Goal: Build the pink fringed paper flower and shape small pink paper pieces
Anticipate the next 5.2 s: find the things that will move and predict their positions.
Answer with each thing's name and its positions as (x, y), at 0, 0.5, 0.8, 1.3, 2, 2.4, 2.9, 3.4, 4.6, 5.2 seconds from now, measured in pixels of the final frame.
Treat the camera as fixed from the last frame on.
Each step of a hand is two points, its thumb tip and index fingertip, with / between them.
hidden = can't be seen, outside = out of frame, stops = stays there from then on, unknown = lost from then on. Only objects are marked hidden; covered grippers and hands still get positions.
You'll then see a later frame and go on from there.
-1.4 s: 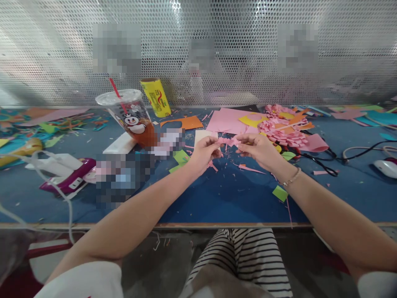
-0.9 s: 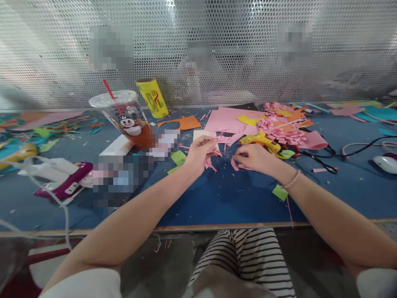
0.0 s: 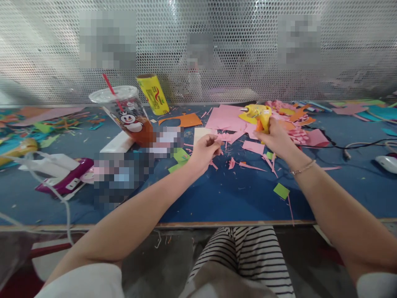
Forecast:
yellow hot glue gun: (257, 115) (253, 124) (253, 122) (253, 121) (259, 116) (261, 115) (259, 116) (261, 114) (284, 144) (284, 144)
jagged pink paper assembly: (232, 163) (232, 163) (232, 163) (232, 163) (232, 163) (232, 163) (232, 163) (232, 163) (232, 164) (236, 153)
small pink paper piece: (221, 137) (230, 142) (232, 142) (230, 142) (217, 138) (218, 136) (220, 135) (221, 135) (220, 139) (221, 139)
left hand: (223, 142)/(219, 141) (231, 151)/(226, 146) (231, 151)/(227, 147) (229, 149)/(225, 145) (219, 140)/(216, 139) (220, 140)/(216, 140) (221, 141)/(217, 141) (221, 141)/(218, 141) (224, 143)/(218, 142) (224, 143)/(218, 142)
right hand: (255, 133)/(260, 126) (241, 143)/(242, 136) (241, 142)/(243, 135) (243, 140)/(248, 133) (254, 130)/(265, 114) (257, 128)/(267, 114) (257, 128)/(266, 114) (260, 126)/(268, 116) (231, 166)/(233, 165) (235, 153)/(235, 155)

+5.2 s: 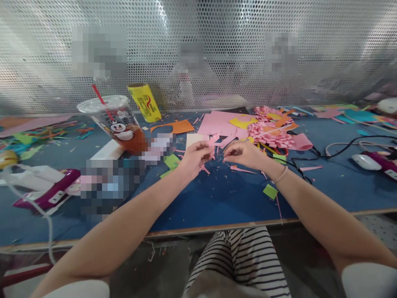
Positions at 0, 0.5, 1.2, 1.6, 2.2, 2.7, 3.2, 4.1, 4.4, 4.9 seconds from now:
jagged pink paper assembly: (226, 158) (227, 143) stops
small pink paper piece: (212, 145) (215, 143) (216, 147) (217, 148) (218, 150) stops
left hand: (215, 149)/(209, 148) (217, 151)/(211, 149) (219, 153)/(213, 151) (221, 154)/(215, 152) (222, 155)/(216, 152) (222, 155)/(216, 152) (224, 156)/(218, 153) (223, 152)/(218, 154) (222, 154)/(217, 153) (222, 154)/(216, 152)
right hand: (226, 158)/(226, 159) (229, 149)/(228, 143) (230, 145)/(234, 139) (230, 145)/(234, 140) (230, 145)/(229, 137) (231, 145)/(229, 136) (232, 147)/(230, 136) (233, 149)/(228, 138) (233, 151)/(227, 138) (232, 149)/(230, 137)

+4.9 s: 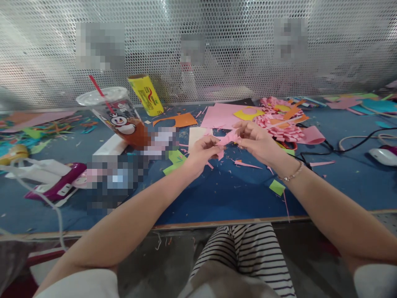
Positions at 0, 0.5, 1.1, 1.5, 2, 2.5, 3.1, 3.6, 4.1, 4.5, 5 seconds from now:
jagged pink paper assembly: (230, 137) (229, 136) (227, 151) (224, 159) (224, 159) stops
left hand: (225, 148)/(220, 146) (221, 144)/(219, 144) (219, 151)/(215, 152) (213, 147)/(212, 148) (217, 158)/(218, 160) (219, 163)/(222, 166) (223, 163)/(223, 168) (222, 165)/(223, 171) (220, 165)/(222, 171) (219, 165)/(222, 171) (219, 164)/(223, 167)
right hand: (237, 143)/(234, 130) (237, 140)/(236, 128) (236, 152)/(232, 145) (237, 157)/(230, 151) (235, 156)/(230, 151) (231, 157)/(229, 154) (232, 158)/(227, 155) (234, 158)/(228, 158) (234, 157)/(229, 159) stops

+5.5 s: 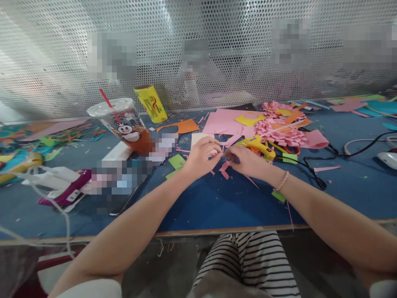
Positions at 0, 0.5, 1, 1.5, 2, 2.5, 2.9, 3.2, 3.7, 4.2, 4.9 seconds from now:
yellow hot glue gun: (257, 145) (257, 145) (257, 145) (257, 145) (257, 145) (257, 145) (251, 144) (250, 144) (252, 127) (252, 126) (250, 119)
small pink paper piece: hidden hidden hidden hidden (216, 155) (217, 155) (218, 156) (218, 156) (219, 156) (216, 153) (227, 150)
left hand: (221, 154)/(222, 154) (224, 157)/(227, 152) (226, 156)/(231, 151) (222, 158)/(233, 154) (211, 157)/(217, 156) (214, 155)/(215, 156) (218, 159)/(216, 160) (219, 158)/(216, 160) (220, 160)/(217, 160) (217, 154)/(217, 157) (226, 150)/(223, 153)
right hand: (235, 162)/(227, 159) (231, 153)/(229, 153) (233, 151)/(231, 148) (235, 151)/(232, 155) (270, 118)/(269, 126) (269, 134)/(274, 136) (254, 146)/(259, 146) (254, 146)/(261, 146) (261, 134)/(266, 130) (259, 132)/(264, 127) (235, 144)/(245, 125)

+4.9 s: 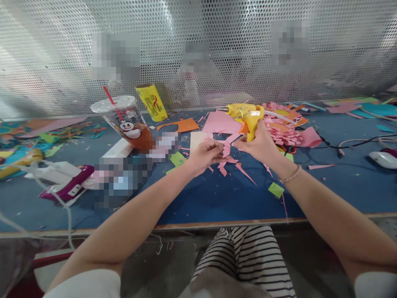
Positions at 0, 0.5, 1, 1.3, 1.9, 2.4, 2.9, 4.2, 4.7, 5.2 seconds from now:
yellow hot glue gun: (247, 115) (245, 116) (250, 116) (244, 123) (243, 124) (248, 121) (255, 136) (264, 138) stops
jagged pink paper assembly: (228, 163) (228, 163) (228, 163) (228, 163) (228, 163) (228, 163) (228, 163) (226, 163) (232, 152) (230, 150)
small pink paper piece: (226, 147) (228, 146) (212, 138) (215, 140) (215, 142) (217, 141) (225, 152) (214, 144) (216, 146) (223, 148)
left hand: (224, 147)/(222, 150) (233, 152)/(228, 151) (213, 139)/(211, 141) (214, 141)/(212, 143) (216, 142)/(213, 144) (217, 143)/(214, 143) (224, 155)/(226, 148) (213, 147)/(214, 144) (216, 148)/(215, 146) (225, 153)/(222, 151)
right hand: (234, 142)/(243, 123) (231, 145)/(240, 131) (245, 133)/(253, 115) (249, 133)/(257, 120) (248, 134)/(254, 126) (247, 133)/(258, 123) (246, 137)/(245, 136) (230, 161)/(233, 161) (235, 153)/(229, 149) (231, 153)/(231, 150)

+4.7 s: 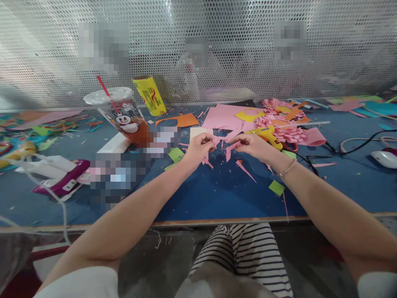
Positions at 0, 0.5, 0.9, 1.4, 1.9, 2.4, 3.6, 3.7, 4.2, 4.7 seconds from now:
jagged pink paper assembly: (232, 149) (231, 146) (229, 145) (229, 143) (231, 141) (230, 140) (232, 136) stops
small pink paper piece: (216, 142) (223, 145) (224, 145) (223, 143) (223, 142) (222, 140) (226, 144) stops
left hand: (215, 144)/(215, 142) (225, 149)/(222, 148) (227, 147)/(224, 147) (223, 144)/(221, 143) (224, 143)/(221, 143) (222, 141)/(219, 142) (228, 148)/(221, 150) stops
right hand: (235, 150)/(229, 145) (231, 150)/(231, 146) (230, 152)/(230, 148) (231, 147)/(231, 142) (231, 145)/(232, 142) (230, 144)/(233, 142) (234, 139)/(233, 127) (235, 139)/(233, 128) (236, 139)/(234, 127) (236, 138)/(238, 125)

